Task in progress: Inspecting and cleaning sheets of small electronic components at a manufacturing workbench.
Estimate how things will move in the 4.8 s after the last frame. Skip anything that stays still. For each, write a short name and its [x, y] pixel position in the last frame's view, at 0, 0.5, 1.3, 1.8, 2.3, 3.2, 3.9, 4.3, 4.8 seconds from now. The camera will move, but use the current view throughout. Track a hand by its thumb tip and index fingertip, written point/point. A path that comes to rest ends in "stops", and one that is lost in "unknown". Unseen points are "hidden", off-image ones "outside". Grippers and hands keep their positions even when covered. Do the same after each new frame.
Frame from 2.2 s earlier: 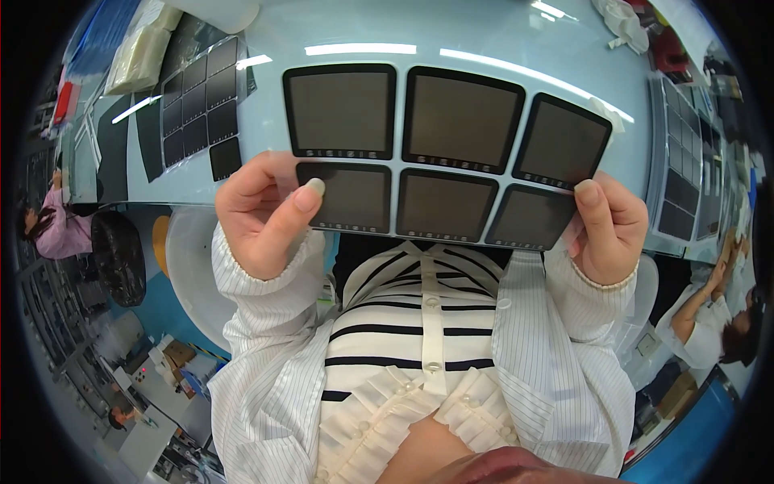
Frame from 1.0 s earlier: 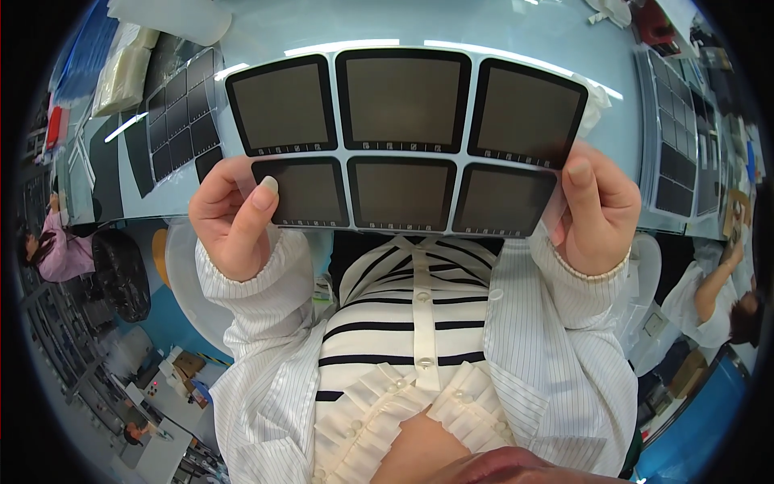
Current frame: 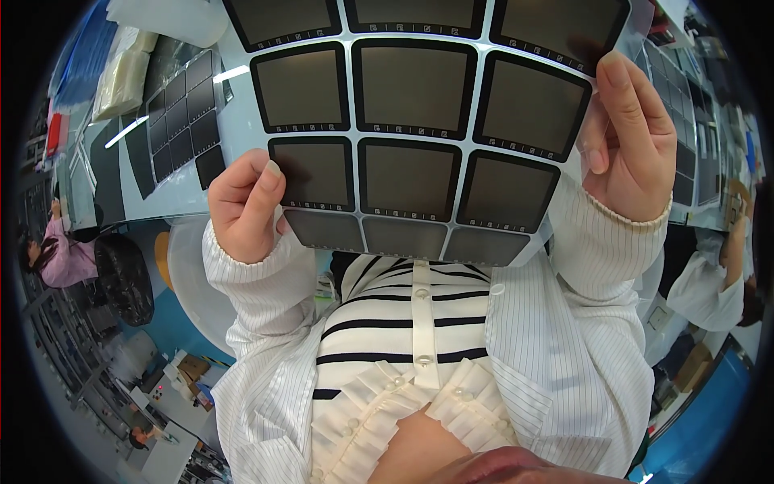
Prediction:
large sheet of black display panels: [409, 151] [439, 152] [504, 149] [505, 154] [489, 158] [495, 166] [472, 164] [471, 139] [501, 111]
small black display panel: [312, 173] [336, 177] [404, 185] [403, 178] [389, 179] [404, 194] [381, 186] [361, 154] [354, 128]
small black display panel: hidden hidden hidden hidden hidden [403, 297] [406, 318] [432, 257] [383, 213]
left hand: [270, 167]/[279, 190] [288, 175]/[296, 195] [359, 203]/[355, 207] [358, 208]/[362, 202] [342, 199]/[338, 218] [385, 234]/[393, 214] [372, 232]/[353, 227] [344, 192]/[344, 188] [333, 168]/[275, 79]
right hand: [625, 89]/[605, 49] [637, 94]/[616, 53] [658, 102]/[637, 70] [695, 61]/[668, 22] [688, 57]/[656, 14] [661, 65]/[638, 28] [510, 11]/[487, 16] outside [604, 28]/[580, 2]

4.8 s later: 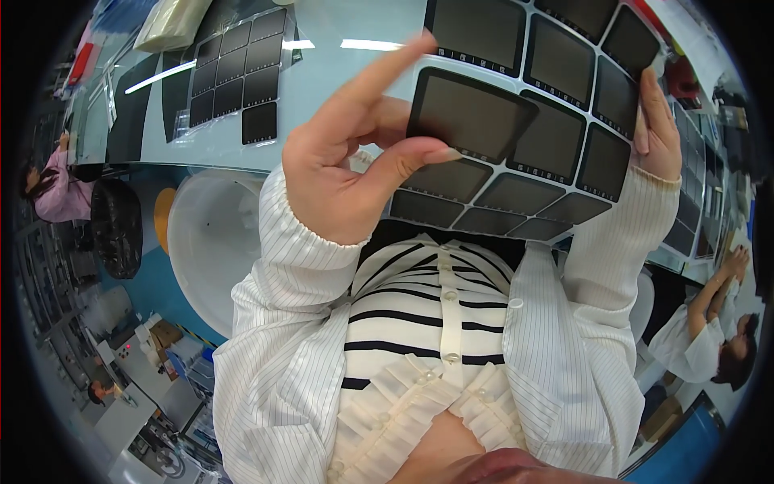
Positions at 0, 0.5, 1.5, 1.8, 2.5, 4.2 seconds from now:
large sheet of black display panels: [550, 139] [599, 147] [517, 121] [508, 110] [535, 68] [594, 108]
small black display panel: [472, 115] [259, 109] [325, 197] [311, 194] [301, 191] [372, 140]
small black display panel: [423, 209] [433, 189] [425, 214] [414, 216] [406, 181] [481, 139]
left hand: [432, 146]/[416, 46] [211, 118]/[234, 110] [339, 192]/[346, 196] [328, 181]/[330, 194] [322, 167]/[323, 179] [406, 149]/[414, 161]
right hand: [651, 90]/[635, 63] [701, 132]/[686, 103] [689, 72]/[665, 50] [687, 63]/[658, 47] unknown

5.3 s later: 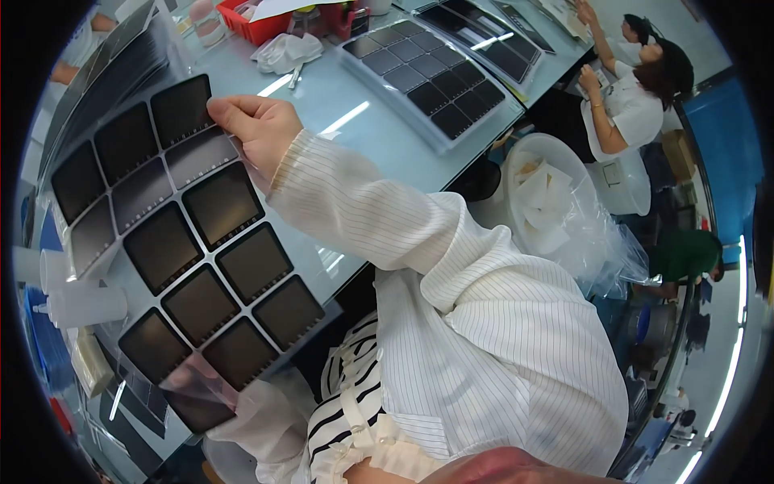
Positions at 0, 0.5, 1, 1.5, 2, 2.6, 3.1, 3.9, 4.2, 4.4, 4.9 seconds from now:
large sheet of black display panels: [181, 242] [195, 222] [184, 116] [220, 115] [228, 114] [230, 233] [208, 246] [237, 262] [236, 260] stops
small black display panel: [200, 408] [224, 365] [228, 381] [210, 466] hidden hidden hidden hidden hidden hidden hidden
left hand: [211, 402]/[201, 384] [183, 372]/[192, 333] [206, 369]/[213, 355] [196, 470]/[199, 465] [181, 455]/[173, 434] [183, 448]/[201, 430] [188, 424]/[203, 428] [179, 431]/[181, 418] [183, 430]/[181, 419] [180, 434]/[178, 419] [195, 412]/[193, 400]
right hand: [213, 107]/[206, 112] [239, 84]/[231, 92] outside [334, 16]/outside [345, 8]/outside [238, 141]/[238, 138] [220, 136]/[216, 142] [233, 159]/[232, 160] [226, 169]/[229, 156] [229, 180]/[228, 152] [221, 155]/[219, 144]

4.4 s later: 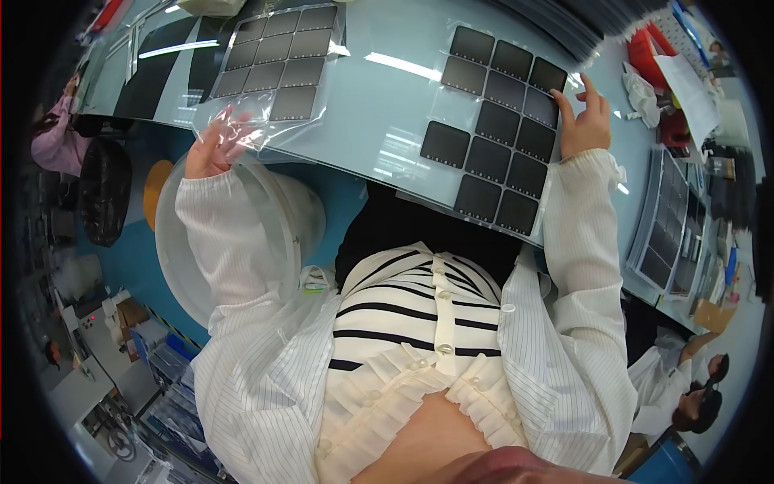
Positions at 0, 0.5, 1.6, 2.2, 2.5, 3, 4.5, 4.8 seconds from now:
partial panel sheet with clear cover film: [275, 50] [272, 54] [294, 88] [342, 69] [338, 73] [338, 75] [275, 124] [335, 43]
small black display panel: [294, 104] [292, 106] [339, 97] [450, 98] [457, 105] [453, 106] hidden hidden
small black display panel: [302, 73] [299, 77] hidden [351, 116] [344, 120] [346, 125] [387, 90] [564, 43]
left hand: [217, 124]/[229, 113] [283, 131]/[283, 122] [335, 163]/[351, 128] [320, 192]/[304, 113] [307, 197]/[290, 105] [293, 167]/[292, 111] [307, 196]/[280, 79] [225, 231]/[186, 91]
right hand: [558, 93]/[576, 83] [611, 101]/[612, 93] [361, 83]/[358, 81] [472, 111]/[472, 100] [472, 127]/[475, 114] [472, 125]/[474, 113] [413, 60]/[413, 65] [588, 30]/[581, 36]

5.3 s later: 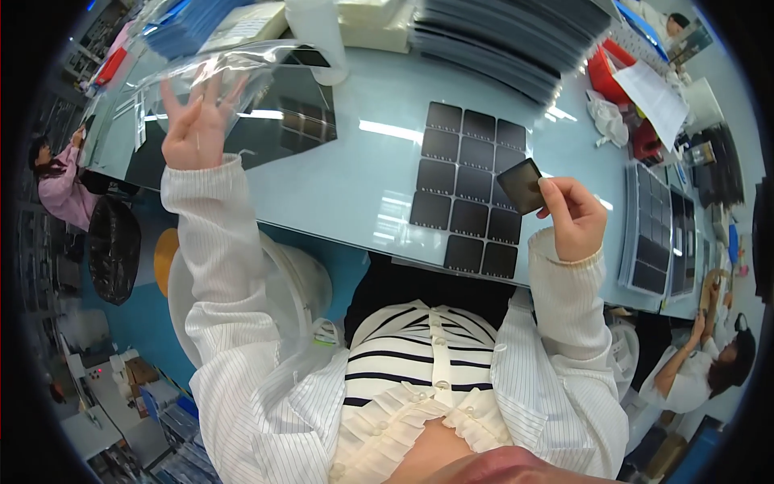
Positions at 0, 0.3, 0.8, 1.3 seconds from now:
partial panel sheet with clear cover film: [248, 85] [278, 122] stops
small black display panel: [522, 186] [468, 242] [420, 247] [421, 245]
left hand: [206, 112]/[179, 77] [254, 182]/[203, 166] [239, 198]/[170, 211] [304, 191]/[298, 176]
right hand: [544, 185]/[540, 187] [490, 246]/[492, 242] [433, 267]/[436, 252] [432, 269]/[433, 252]

